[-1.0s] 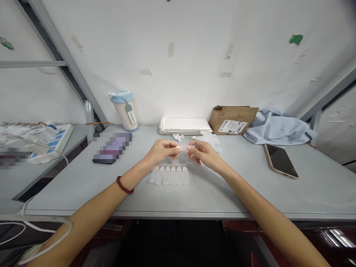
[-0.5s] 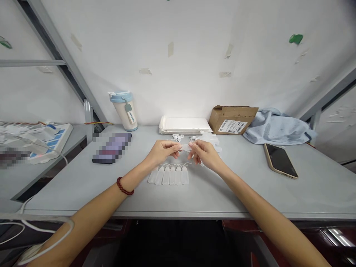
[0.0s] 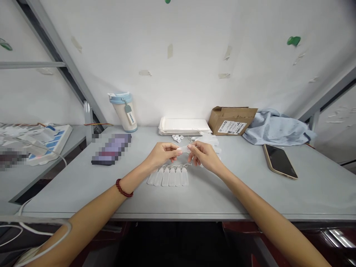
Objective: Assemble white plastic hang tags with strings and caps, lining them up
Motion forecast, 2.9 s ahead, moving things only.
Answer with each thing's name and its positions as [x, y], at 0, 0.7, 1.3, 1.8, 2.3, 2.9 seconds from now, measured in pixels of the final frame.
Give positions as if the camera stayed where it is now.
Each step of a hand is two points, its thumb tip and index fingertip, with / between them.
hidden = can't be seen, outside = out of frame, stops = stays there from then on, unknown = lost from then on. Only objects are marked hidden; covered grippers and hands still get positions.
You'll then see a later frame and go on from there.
white plastic hang tag with string: [185, 150] [186, 149] [185, 151] [185, 150] [186, 152] [195, 149]
left hand: [186, 152]/[181, 154] [185, 149]/[183, 154] [186, 150]/[180, 161] [183, 145]/[180, 158] [185, 151]/[183, 158] [175, 148]/[182, 140]
right hand: [188, 144]/[189, 151] [189, 143]/[192, 154] [188, 147]/[194, 158] [188, 146]/[191, 156] [187, 146]/[199, 157] [198, 148]/[198, 149]

